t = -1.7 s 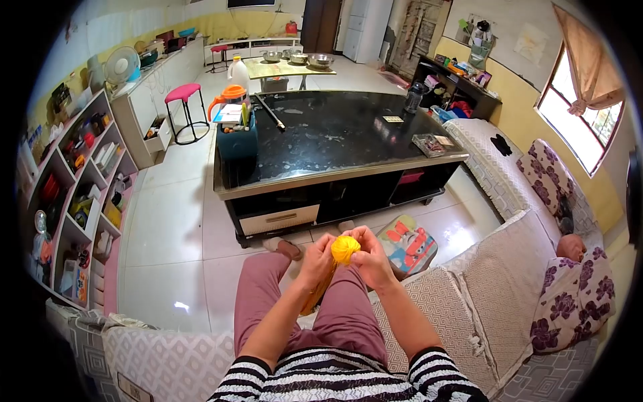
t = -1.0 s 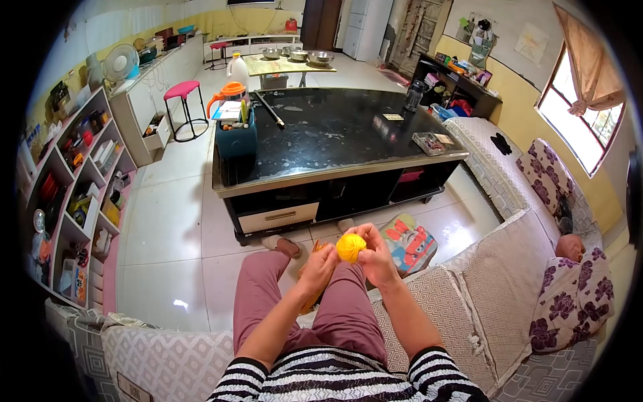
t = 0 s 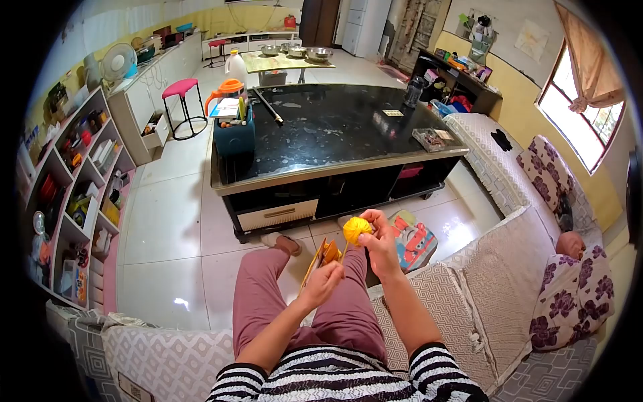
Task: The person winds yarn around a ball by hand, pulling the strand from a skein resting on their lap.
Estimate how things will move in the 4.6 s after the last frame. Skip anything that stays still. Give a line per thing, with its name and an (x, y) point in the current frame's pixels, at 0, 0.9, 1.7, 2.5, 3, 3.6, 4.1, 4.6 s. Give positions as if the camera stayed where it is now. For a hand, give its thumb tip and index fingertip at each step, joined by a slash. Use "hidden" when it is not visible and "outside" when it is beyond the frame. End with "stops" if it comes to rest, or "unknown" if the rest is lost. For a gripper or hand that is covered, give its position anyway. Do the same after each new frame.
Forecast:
yellow yarn ball: (357, 230) (351, 247) (357, 229) (347, 239) (341, 254) (346, 251) (348, 244) (337, 269)
left hand: (339, 267)/(340, 274) (322, 266)/(325, 279) (313, 263)/(309, 252) (351, 267)/(346, 267) (334, 234)/(333, 239) (342, 259)/(340, 260) (335, 254)/(333, 258) (337, 252)/(335, 257)
right hand: (361, 235)/(364, 217) (368, 247)/(352, 232) (367, 229)/(366, 217) (350, 244)/(354, 229) (349, 258)/(346, 241) (342, 257)/(348, 244) (354, 250)/(358, 234) (338, 272)/(338, 256)

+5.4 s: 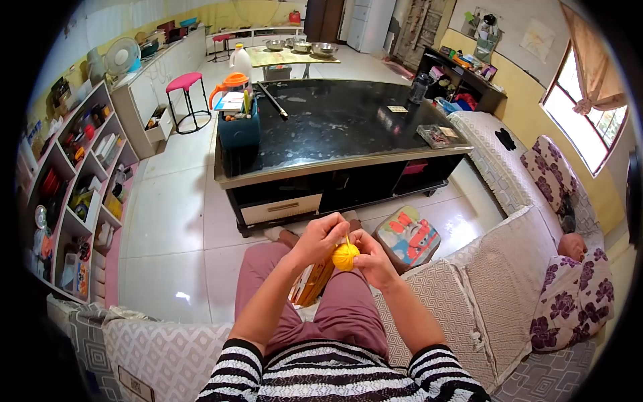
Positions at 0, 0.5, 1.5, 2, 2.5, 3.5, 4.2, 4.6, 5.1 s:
yellow yarn ball: (346, 256) (359, 230) (358, 231) (360, 235) (351, 255) (346, 227) (335, 272) (349, 241) (352, 242)
left hand: (345, 224)/(342, 231) (351, 268)/(347, 274) (357, 267)/(350, 273) (347, 251)/(347, 255) (343, 226)/(344, 233) (334, 250)/(333, 255) (306, 240)/(309, 228) (330, 248)/(338, 247) (339, 258)/(340, 257)
right hand: (353, 259)/(352, 242) (362, 235)/(370, 221) (357, 238)/(367, 222) (366, 243)/(369, 225) (357, 264)/(353, 243) (354, 232)/(356, 217) (344, 276)/(337, 257) (362, 242)/(350, 230) (364, 240)/(353, 229)

